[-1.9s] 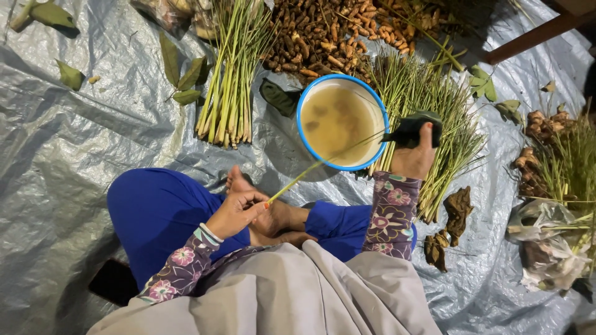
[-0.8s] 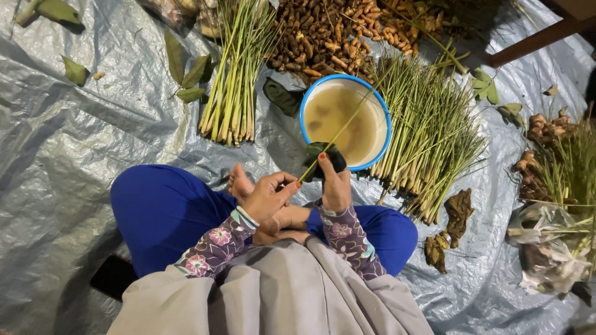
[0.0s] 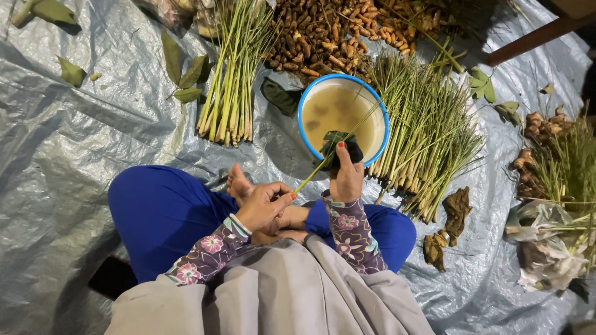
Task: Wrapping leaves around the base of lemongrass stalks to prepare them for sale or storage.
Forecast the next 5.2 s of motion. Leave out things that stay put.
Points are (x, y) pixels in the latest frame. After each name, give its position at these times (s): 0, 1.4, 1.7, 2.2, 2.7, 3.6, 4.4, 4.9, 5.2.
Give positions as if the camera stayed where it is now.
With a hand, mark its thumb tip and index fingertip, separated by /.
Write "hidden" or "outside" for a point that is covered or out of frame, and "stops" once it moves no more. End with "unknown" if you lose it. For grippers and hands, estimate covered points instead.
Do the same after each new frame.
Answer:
single lemongrass stalk: (331, 154) (328, 165) (329, 165) (290, 142) (317, 139) (324, 157) (326, 160) stops
folded dark green leaf wrap: (340, 149) (387, 129) (391, 128) (414, 131) (305, 160) (335, 149) (363, 136) (381, 129) (389, 128)
left hand: (290, 196)/(294, 195) (271, 209)/(275, 206) (271, 209)/(275, 206) (263, 187)/(265, 184) (285, 179)/(282, 173) (286, 194)/(285, 190) (278, 202)/(277, 197) stops
right hand: (339, 141)/(340, 140) (393, 117)/(391, 120) (398, 116)/(395, 120) (445, 128)/(432, 123) (316, 156)/(307, 157) (340, 141)/(339, 143) (369, 130)/(367, 133) (390, 119)/(388, 122) (401, 115)/(399, 119)

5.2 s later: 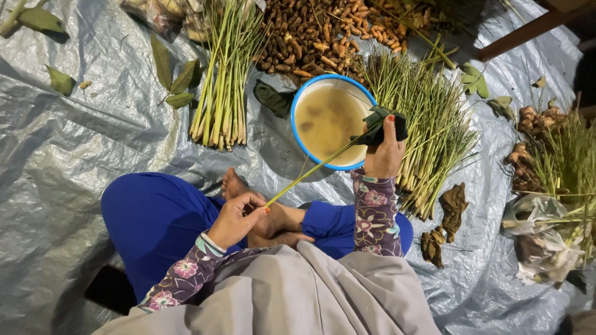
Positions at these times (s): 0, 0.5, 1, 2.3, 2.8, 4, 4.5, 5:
single lemongrass stalk: (319, 166) (312, 164) (289, 116) (198, 140) (207, 158) (297, 154) (306, 162) (306, 170)
folded dark green leaf wrap: (381, 128) (405, 125) (338, 151) (291, 174) (315, 172) (291, 171) (308, 163) (332, 145)
left hand: (270, 208)/(269, 203) (262, 206)/(262, 201) (272, 168)/(272, 168) (269, 167)/(267, 166) (247, 167)/(238, 167) (286, 170)/(292, 178) (293, 182)/(292, 197) (288, 185)/(288, 200)
right hand: (392, 115)/(390, 119) (422, 112)/(416, 113) (361, 141)/(349, 140) (286, 188)/(287, 174) (308, 187)/(313, 176) (294, 165)/(289, 166) (303, 154)/(304, 156) (337, 133)/(335, 133)

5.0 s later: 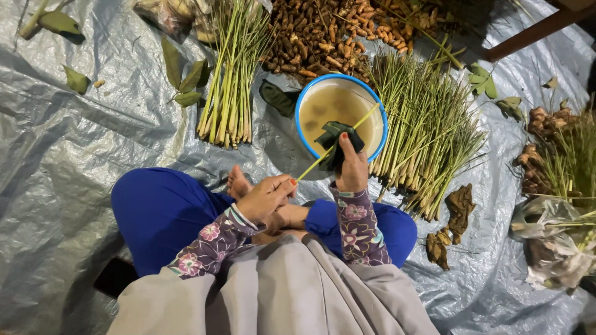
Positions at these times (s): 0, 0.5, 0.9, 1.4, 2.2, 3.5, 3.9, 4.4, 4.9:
single lemongrass stalk: (312, 167) (299, 177) (296, 183) (296, 184) (292, 169) (278, 184) (276, 185) (273, 178) (291, 164)
folded dark green leaf wrap: (338, 142) (355, 135) (358, 137) (357, 139) (304, 165) (348, 148) (354, 149) (355, 152) (304, 166)
left hand: (294, 181)/(294, 196) (286, 186)/(285, 199) (281, 192)/(281, 204) (281, 193)/(281, 205) (290, 179)/(286, 182) (277, 189)/(273, 190) (274, 191)/(270, 191) (270, 184)/(271, 181) (291, 170)/(297, 163)
right hand: (343, 130)/(342, 130) (363, 124)/(359, 126) (371, 124)/(363, 125) (387, 128)/(365, 125) (305, 152)/(301, 153) (356, 134)/(352, 136) (359, 137)/(358, 141) (375, 135)/(360, 141) (315, 153)/(311, 152)

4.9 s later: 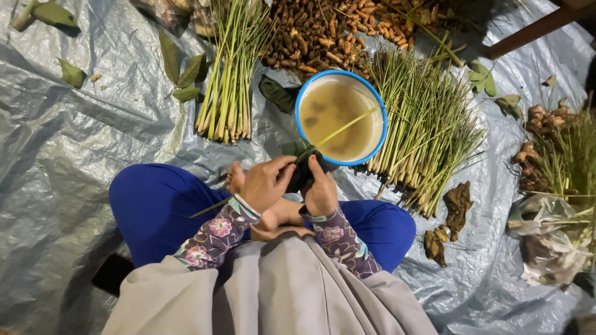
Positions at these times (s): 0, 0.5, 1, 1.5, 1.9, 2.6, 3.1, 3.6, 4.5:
single lemongrass stalk: (292, 162) (298, 173) (295, 178) (287, 186) (279, 186) (242, 125) (280, 89) (267, 94) (343, 104)
folded dark green leaf wrap: (305, 164) (324, 156) (349, 148) (363, 145) (363, 151) (331, 179) (315, 175) (301, 183) (314, 159)
left hand: (293, 168)/(299, 161) (294, 178)/(299, 174) (291, 184)/(298, 182) (283, 191)/(290, 191) (274, 189)/(280, 187) (235, 119)/(233, 122) (287, 150)/(282, 133) (285, 144)/(289, 145) (302, 182)/(295, 194)
right hand: (316, 151)/(313, 150) (331, 145)/(326, 147) (357, 136)/(353, 138) (375, 134)/(367, 136) (379, 137)/(368, 139) (330, 169)/(331, 166) (321, 164)/(320, 165) (302, 170)/(302, 171) (313, 151)/(313, 155)

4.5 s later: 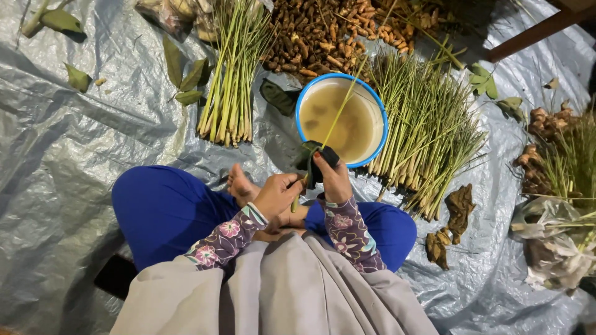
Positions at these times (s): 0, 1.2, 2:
single lemongrass stalk: (343, 105) (326, 161) (316, 175)
folded dark green leaf wrap: (315, 160) (342, 147) (372, 143)
left hand: (302, 183)/(295, 195) (285, 203)/(284, 213) (266, 209)/(265, 217)
right hand: (313, 152)/(313, 156) (347, 131)/(346, 135) (379, 130)/(378, 131)

